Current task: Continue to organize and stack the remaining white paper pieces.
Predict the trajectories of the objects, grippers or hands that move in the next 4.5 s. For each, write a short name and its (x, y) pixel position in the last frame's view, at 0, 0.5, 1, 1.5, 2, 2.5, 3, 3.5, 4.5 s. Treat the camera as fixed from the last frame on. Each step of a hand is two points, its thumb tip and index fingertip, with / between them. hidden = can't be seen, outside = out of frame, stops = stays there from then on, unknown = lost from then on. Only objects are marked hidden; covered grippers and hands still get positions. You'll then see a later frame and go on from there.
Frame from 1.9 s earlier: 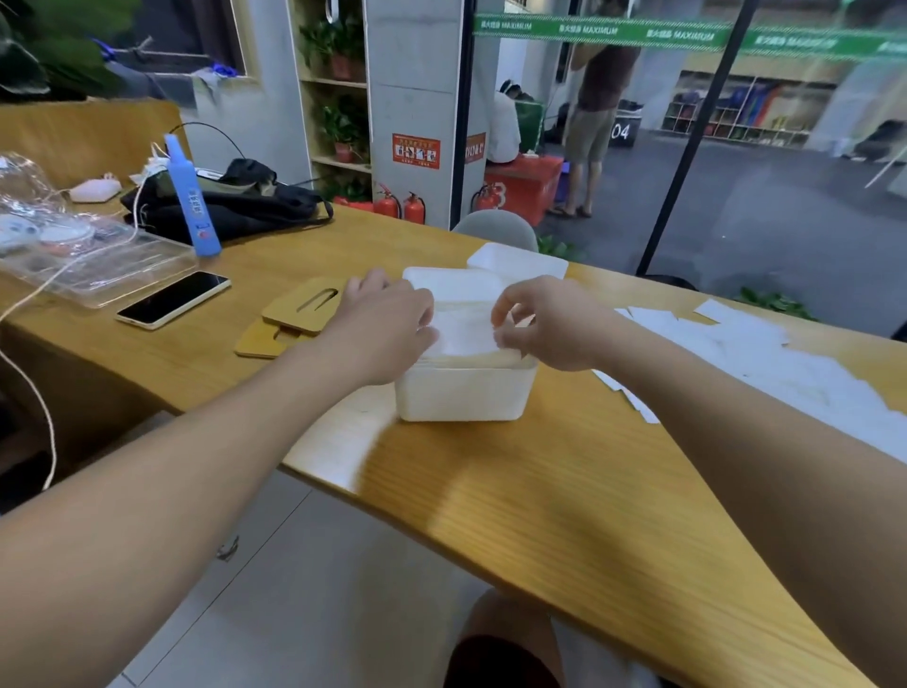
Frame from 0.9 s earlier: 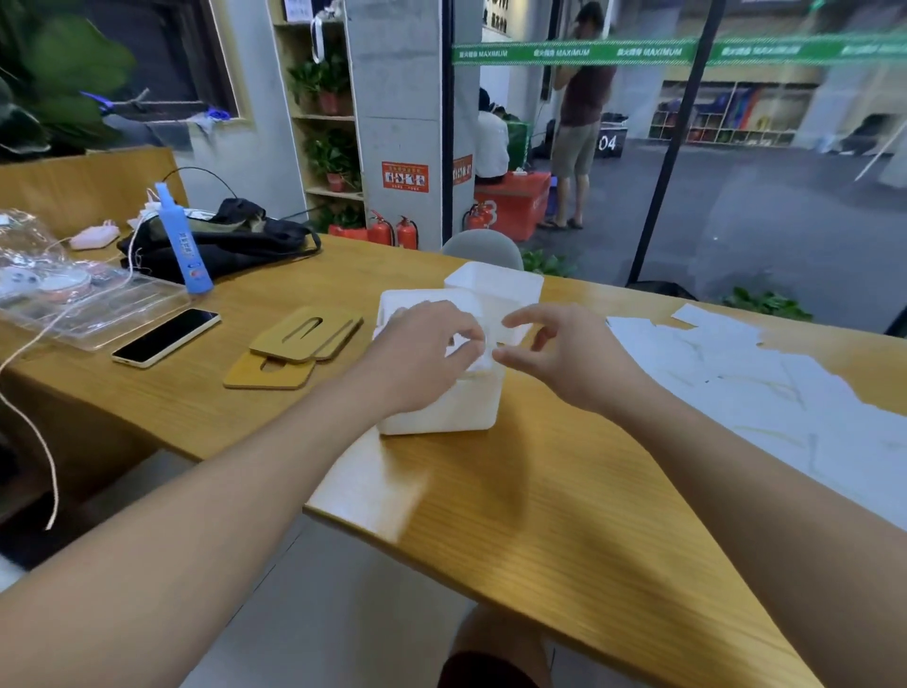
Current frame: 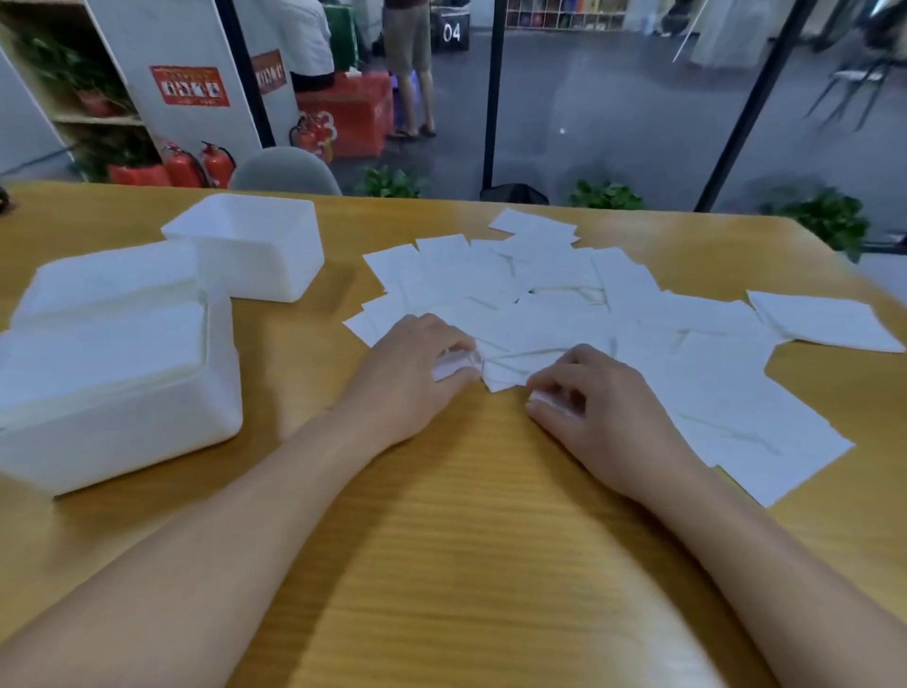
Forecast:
stack of white paper pieces: hidden hidden hidden (493, 426) (492, 469) stops
white paper piece: hidden hidden hidden hidden (457, 372) (545, 375) (516, 406) (492, 470) (492, 470)
left hand: (478, 368)/(473, 352) (452, 378)/(444, 352) (446, 368)/(446, 374) (476, 376)/(484, 373) (469, 335)/(474, 336) (508, 389)/(508, 400) (486, 364)/(495, 356) (465, 430)/(460, 415) (483, 375)/(486, 336)
right hand: (533, 407)/(529, 393) (541, 422)/(535, 409) (525, 404)/(521, 391) (534, 406)/(511, 402) (528, 431)/(505, 417) (575, 338)/(578, 336) (565, 379)/(551, 359) (538, 442)/(530, 417) (503, 362)/(503, 379)

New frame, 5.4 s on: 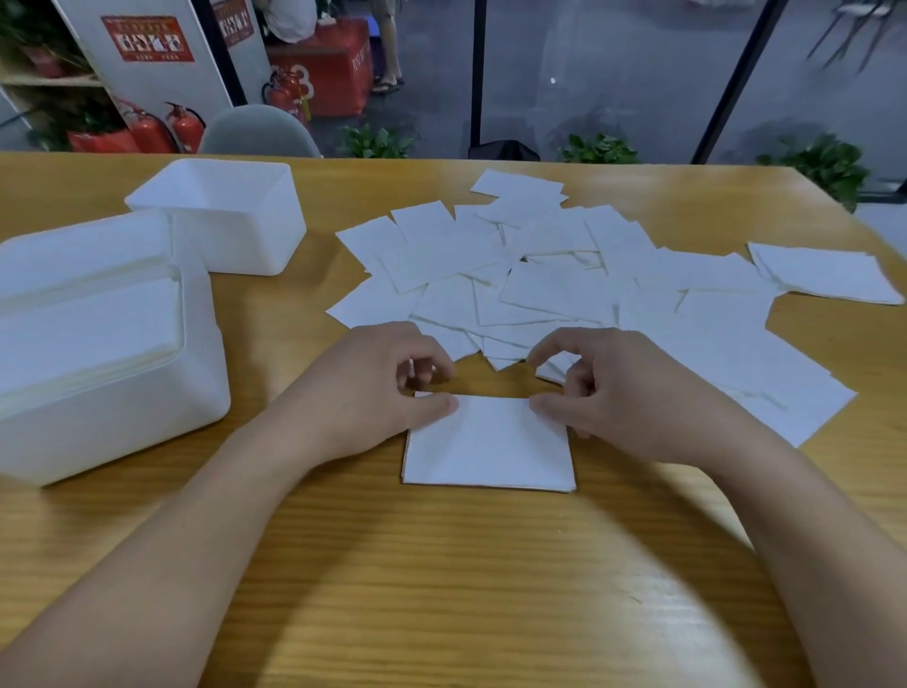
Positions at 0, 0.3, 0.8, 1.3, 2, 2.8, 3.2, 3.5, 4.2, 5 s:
white paper piece: hidden hidden (465, 344) (487, 354) (489, 443) (491, 443) (491, 443) hidden hidden hidden
white paper piece: hidden hidden hidden hidden hidden hidden hidden (459, 406) (492, 445) (491, 446)
left hand: (456, 403)/(451, 382) (463, 400)/(461, 384) (454, 358)/(457, 323) (458, 344)/(466, 341) (455, 391)/(456, 373) (458, 375)/(464, 371) (456, 347)/(468, 334) (457, 335)/(459, 304) (457, 384)/(461, 326) (443, 329)/(458, 300)
right hand: (538, 396)/(534, 373) (529, 339)/(528, 337) (529, 336)/(529, 352) (522, 350)/(520, 314) (526, 356)/(527, 342) (527, 339)/(531, 356) (528, 338)/(524, 350) (484, 394)/(475, 395) (537, 401)/(525, 391) (508, 347)/(500, 356)

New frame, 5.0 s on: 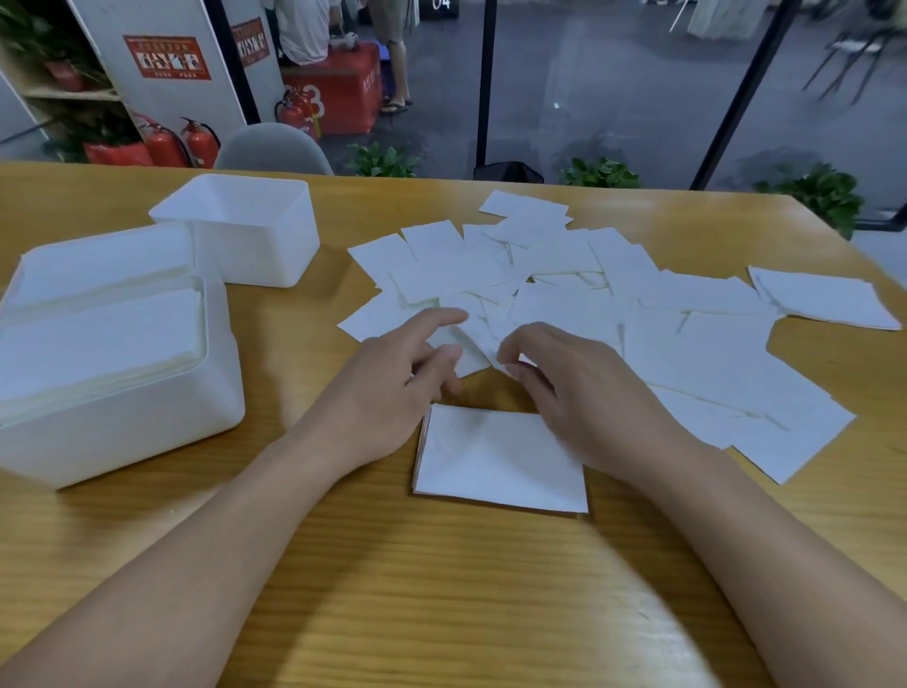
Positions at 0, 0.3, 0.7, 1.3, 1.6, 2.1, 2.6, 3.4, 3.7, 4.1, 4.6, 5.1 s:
white paper piece: (489, 345) (461, 367) (492, 378) (501, 455) (506, 459) (506, 459) hidden hidden hidden hidden hidden hidden
white paper piece: hidden hidden hidden hidden (457, 356) (512, 362) (518, 401) (500, 455) (500, 454) (500, 454) (500, 454) hidden
white paper piece: hidden hidden hidden hidden hidden hidden hidden (386, 319) (400, 328) (451, 335) (525, 368) (504, 446)
left hand: (456, 344)/(470, 317) (413, 280)/(432, 294) (465, 381)/(465, 339) (473, 401)/(465, 389) (450, 380)/(449, 375) (516, 391)/(519, 399) (490, 347)/(503, 330) (467, 400)/(467, 383) (419, 348)/(403, 313) (428, 358)/(438, 363) (479, 353)/(485, 323) (471, 400)/(485, 367)
right hand: (518, 363)/(510, 371) (534, 392)/(525, 391) (538, 359)/(546, 337) (541, 434)/(549, 415) (534, 396)/(552, 391) (528, 348)/(521, 335) (567, 373)/(524, 347) (539, 423)/(529, 390) (533, 404)/(540, 386) (522, 390)/(524, 381) (561, 357)/(554, 314) (547, 399)/(543, 386)

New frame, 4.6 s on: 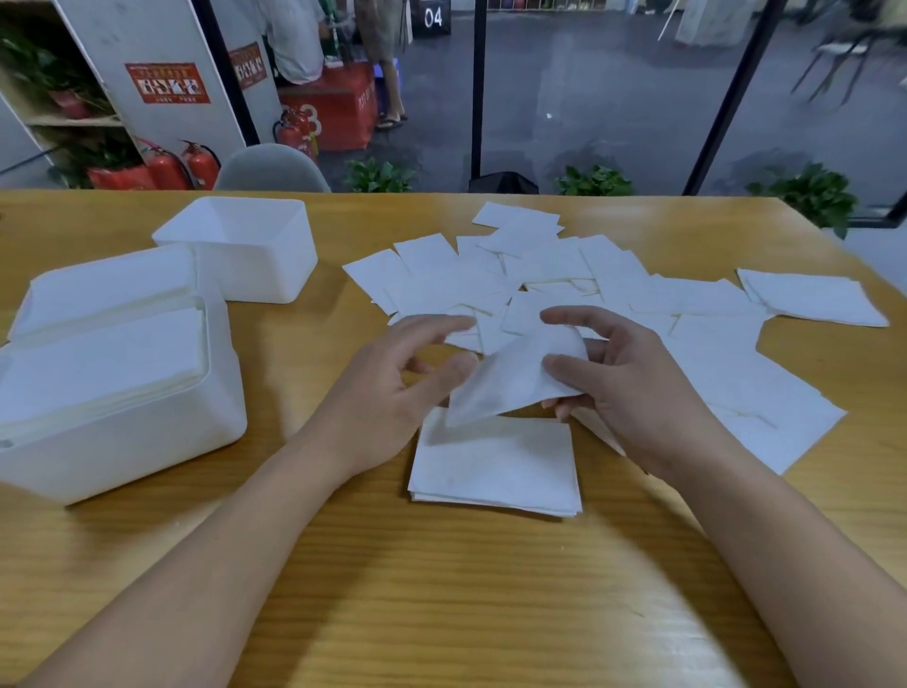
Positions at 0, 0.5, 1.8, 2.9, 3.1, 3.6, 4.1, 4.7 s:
stack of white paper pieces: (495, 464) (495, 464) (495, 464) (501, 484) (501, 495) (500, 476) (477, 470) (169, 544)
white paper piece: (516, 374) (498, 451) (492, 456) hidden hidden hidden hidden hidden
left hand: (471, 362)/(477, 332) (466, 407)/(478, 375) (449, 332)/(459, 320) (482, 465)/(476, 398) (485, 469)/(459, 353) (472, 462)/(400, 340) (432, 451)/(394, 350) (170, 470)/(90, 378)
right hand: (551, 363)/(544, 321) (539, 404)/(535, 392) (492, 387)/(492, 396) (519, 481)/(518, 433) (525, 481)/(541, 464) (527, 458)/(526, 395) (509, 448)/(508, 381) (338, 426)/(348, 364)

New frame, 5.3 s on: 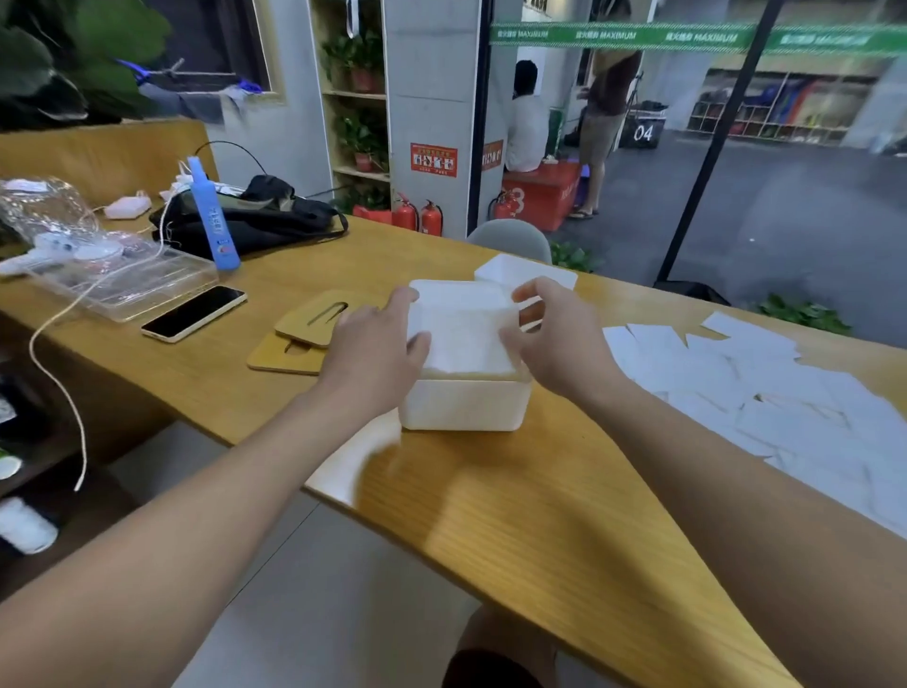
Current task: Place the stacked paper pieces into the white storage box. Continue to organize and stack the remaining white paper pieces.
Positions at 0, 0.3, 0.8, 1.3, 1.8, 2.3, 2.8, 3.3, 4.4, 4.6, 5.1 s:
empty white storage box: (526, 275) (526, 275) (526, 275) (525, 291) (590, 291) (626, 369) (568, 397) stops
white storage box filled with paper: (465, 383) (465, 383) (465, 383) (471, 385) (469, 380) (498, 336) (514, 322) (481, 306) stops
white storage box filled with paper: (461, 289) (461, 289) (461, 289) (461, 289) (461, 289) (502, 267) stops
stack of white paper pieces: (463, 335) (467, 344) (481, 351) (494, 355) (495, 349) (492, 329) (490, 311) (487, 294) stops
white paper piece: hidden hidden hidden hidden hidden hidden hidden hidden hidden (900, 486) outside
left hand: (419, 326)/(413, 294) (452, 323)/(463, 306) (464, 344)/(477, 320) (513, 338)/(481, 304) (517, 336)/(487, 298) (548, 301)/(528, 275) (552, 281)/(533, 268) (650, 322)/(638, 306) (826, 519)/(833, 488) (837, 483)/(821, 491) (873, 458)/(876, 442)
right hand: (505, 324)/(513, 296) (488, 343)/(485, 335) (497, 341)/(498, 328) (541, 307)/(546, 301) (636, 304)/(631, 321) (710, 409)/(705, 423) (634, 420)/(632, 431) (669, 448)/(676, 416) (899, 498)/outside (887, 493)/outside outside

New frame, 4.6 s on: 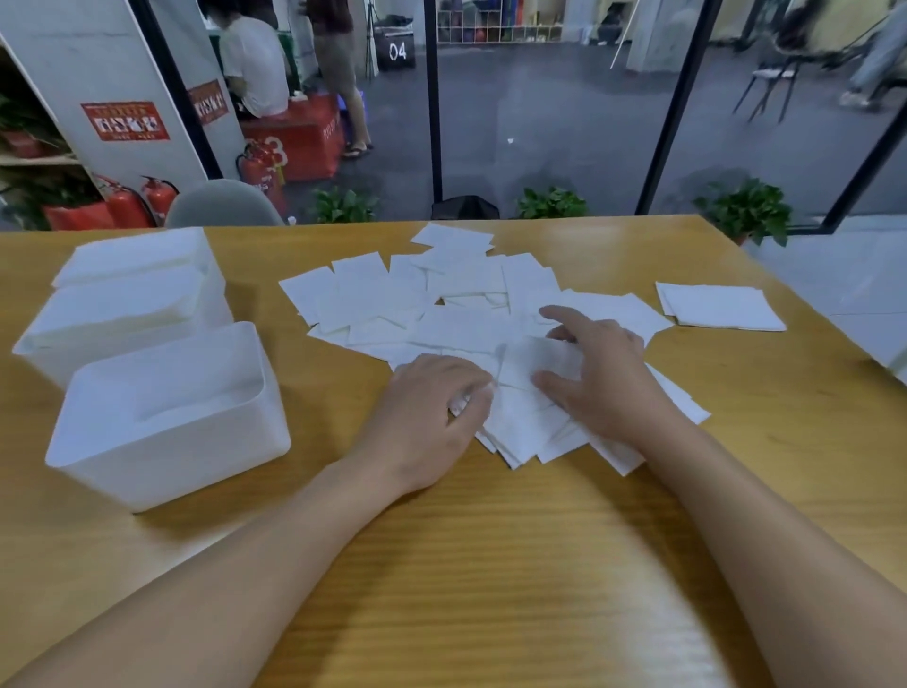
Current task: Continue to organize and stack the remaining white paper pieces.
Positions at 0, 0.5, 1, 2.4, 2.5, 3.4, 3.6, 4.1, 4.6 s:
small stack of white paper pieces: hidden (493, 373) (481, 404) (501, 493) (508, 503) (492, 510) stops
white paper piece: (539, 363) (555, 367) (561, 343) (501, 491) (507, 501) (491, 510) (491, 510) hidden hidden
white paper piece: hidden hidden hidden hidden (484, 393) (485, 408) (491, 435) (493, 503) (493, 505)
left hand: (485, 387)/(488, 394) (503, 351)/(507, 332) (443, 369)/(460, 371) (463, 455)/(457, 461) (466, 467)/(460, 470) (469, 421)/(468, 372) (453, 397)/(463, 400) (450, 477)/(473, 414) (448, 433)/(453, 427)
right hand: (540, 370)/(544, 310) (567, 362)/(561, 345) (598, 337)/(582, 324) (519, 423)/(527, 411) (493, 428)/(509, 408) (515, 419)/(512, 425) (543, 393)/(539, 400) (528, 457)/(528, 448) (518, 377)/(527, 383)

